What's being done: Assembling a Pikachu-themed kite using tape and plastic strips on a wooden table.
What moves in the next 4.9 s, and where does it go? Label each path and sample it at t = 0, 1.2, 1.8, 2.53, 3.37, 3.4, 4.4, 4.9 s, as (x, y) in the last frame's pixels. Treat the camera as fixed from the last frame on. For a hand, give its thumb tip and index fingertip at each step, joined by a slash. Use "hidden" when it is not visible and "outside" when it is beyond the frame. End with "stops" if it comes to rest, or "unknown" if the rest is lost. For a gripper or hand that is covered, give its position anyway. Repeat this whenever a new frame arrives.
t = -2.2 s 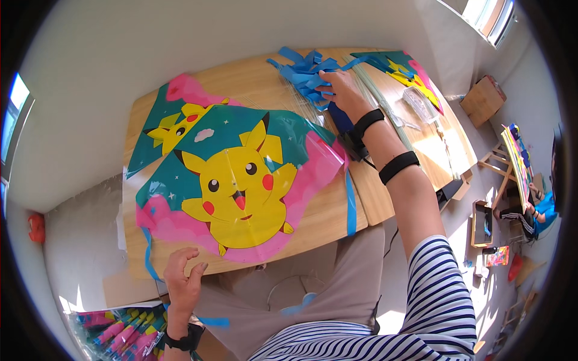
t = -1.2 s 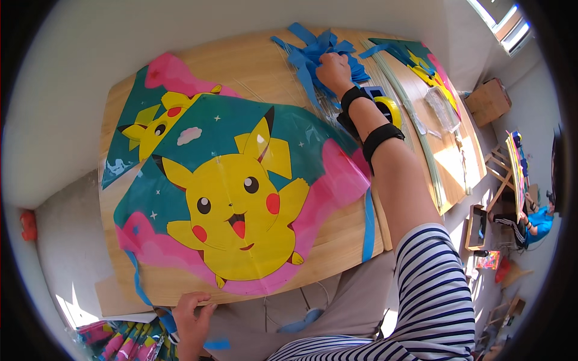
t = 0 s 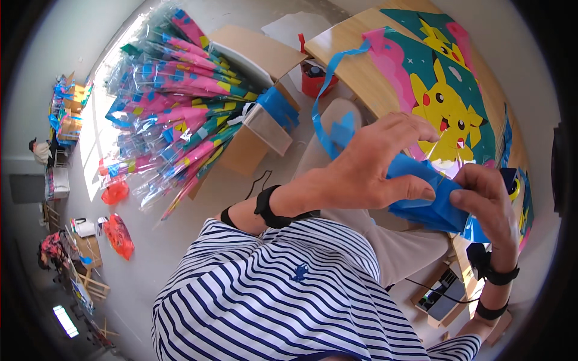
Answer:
bundle of blue plastic strips: (429, 194) (364, 189) (355, 209) (369, 210) (415, 189) (416, 190) (458, 221) (449, 198)
blue kite tail ribbon: (320, 97) (320, 97) (328, 63) (393, 23) (399, 55) stops
left hand: (423, 188)/(432, 138) (326, 170)/(328, 159) (323, 94)/(312, 80) (406, 5)/(416, 2) (401, 172)/(402, 167) (403, 169)/(404, 165) (420, 152)/(424, 150) (442, 212)/(444, 195)
right hand: (456, 195)/(458, 195) (409, 233)/(411, 221) (371, 246)/(367, 235) (373, 232)/(374, 231) (441, 207)/(425, 205) (444, 207)/(427, 205) (485, 209)/(471, 203) (478, 191)/(469, 179)

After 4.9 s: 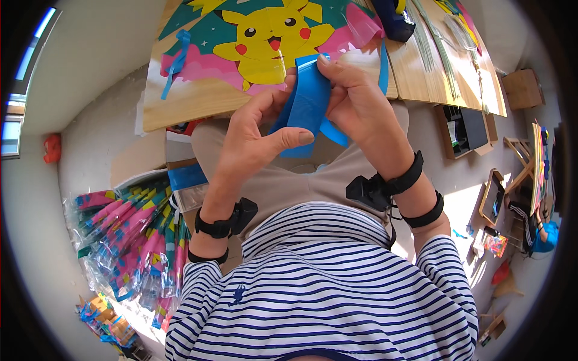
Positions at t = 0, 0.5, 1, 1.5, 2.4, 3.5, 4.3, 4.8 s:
bundle of blue plastic strips: (307, 101) (305, 125) (327, 127) (329, 129) (325, 133) (321, 137) (314, 131) (309, 125)
left hand: (306, 126)/(299, 107) (303, 111)/(309, 99) (300, 137)/(294, 131) (304, 155)/(308, 147) (301, 154)/(298, 137) (293, 125)/(299, 111) (271, 98)/(280, 79) (274, 105)/(282, 90)
right hand: (323, 57)/(305, 61) (334, 89)/(283, 102) (342, 65)/(310, 65) (336, 70)/(309, 75) (332, 74)/(307, 81) (328, 78)/(305, 86) (323, 81)/(299, 90) (335, 75)/(307, 75)

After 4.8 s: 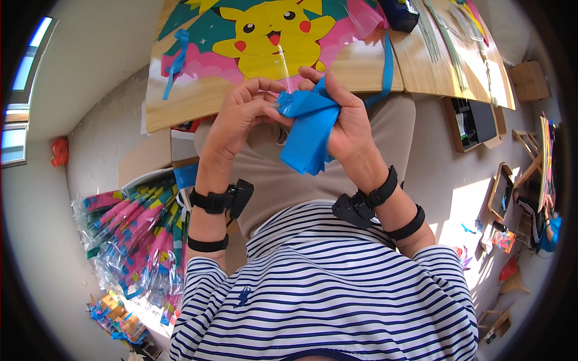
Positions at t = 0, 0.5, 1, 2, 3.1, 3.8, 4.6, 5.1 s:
left hand: (274, 105)/(282, 89) (279, 106)/(278, 92) (277, 155)/(279, 132) (285, 149)/(286, 140) (281, 121)/(280, 104) (305, 169)/(308, 147) (305, 150)/(305, 138) (289, 128)/(292, 111)
right hand: (336, 72)/(307, 73) (334, 74)/(312, 75) (329, 64)/(312, 68) (328, 68)/(310, 72) (307, 85)/(294, 87) (308, 81)/(293, 86) (307, 82)/(301, 87) (304, 86)/(298, 91)

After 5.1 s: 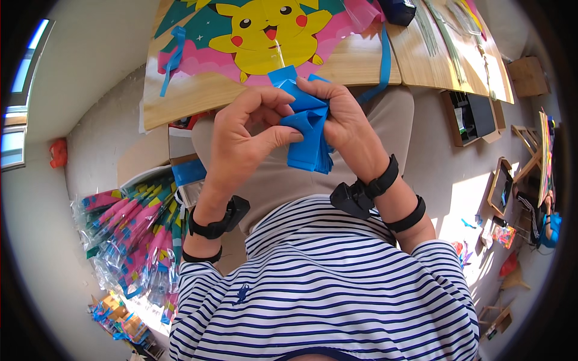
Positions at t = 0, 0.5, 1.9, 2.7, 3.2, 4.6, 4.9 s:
left hand: (286, 118)/(288, 100) (280, 112)/(284, 102) (254, 86)/(253, 70) (303, 151)/(309, 124) (300, 145)/(303, 128) (282, 121)/(287, 108) (269, 92)/(275, 84)

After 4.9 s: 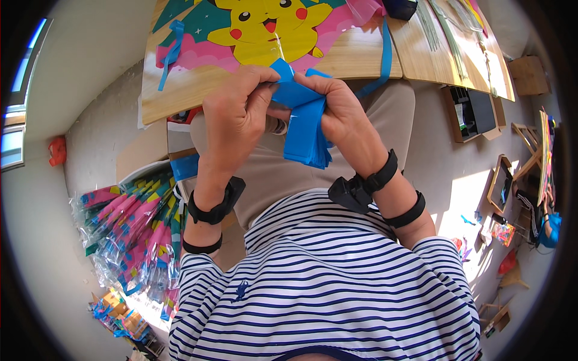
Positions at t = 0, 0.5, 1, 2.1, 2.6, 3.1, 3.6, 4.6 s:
left hand: (268, 84)/(274, 75) (278, 79)/(284, 70) (276, 83)/(284, 76) (303, 146)/(305, 121) (300, 142)/(301, 125) (293, 138)/(287, 123) (279, 118)/(275, 112) (294, 122)/(289, 77)
right hand: (299, 71)/(286, 72) (298, 75)/(289, 77) (295, 73)/(288, 70) (302, 69)/(295, 72) (302, 72)/(290, 74) (300, 75)/(294, 78) (299, 78)/(290, 81) (285, 88)/(279, 81)

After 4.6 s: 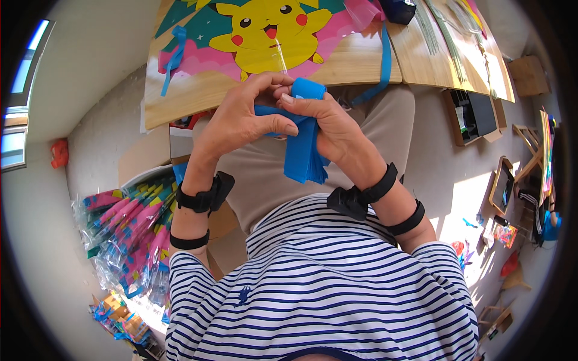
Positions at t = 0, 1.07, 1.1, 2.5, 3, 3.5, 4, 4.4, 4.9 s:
bundle of blue plastic strips: (303, 125) (306, 123) (305, 123) (315, 136) (323, 136) (343, 130) (344, 131) (345, 131) (349, 133)
single blue plastic strip: hidden hidden hidden (308, 124) (307, 122) (289, 123) (280, 123) (266, 120) (243, 110)
left hand: (295, 128)/(290, 84) (285, 122)/(282, 95) (285, 122)/(280, 97) (292, 142)/(292, 134) (275, 146)/(276, 138) (201, 171)/(197, 158) (176, 165)/(172, 155) (148, 174)/(139, 167) (76, 172)/(73, 176)
right hand: (286, 94)/(280, 88) (302, 75)/(283, 89) (302, 75)/(283, 90) (321, 78)/(308, 89) (331, 81)/(322, 88) (352, 81)/(345, 86) (357, 78)/(351, 84) (358, 78)/(355, 84) (358, 74)/(356, 88)

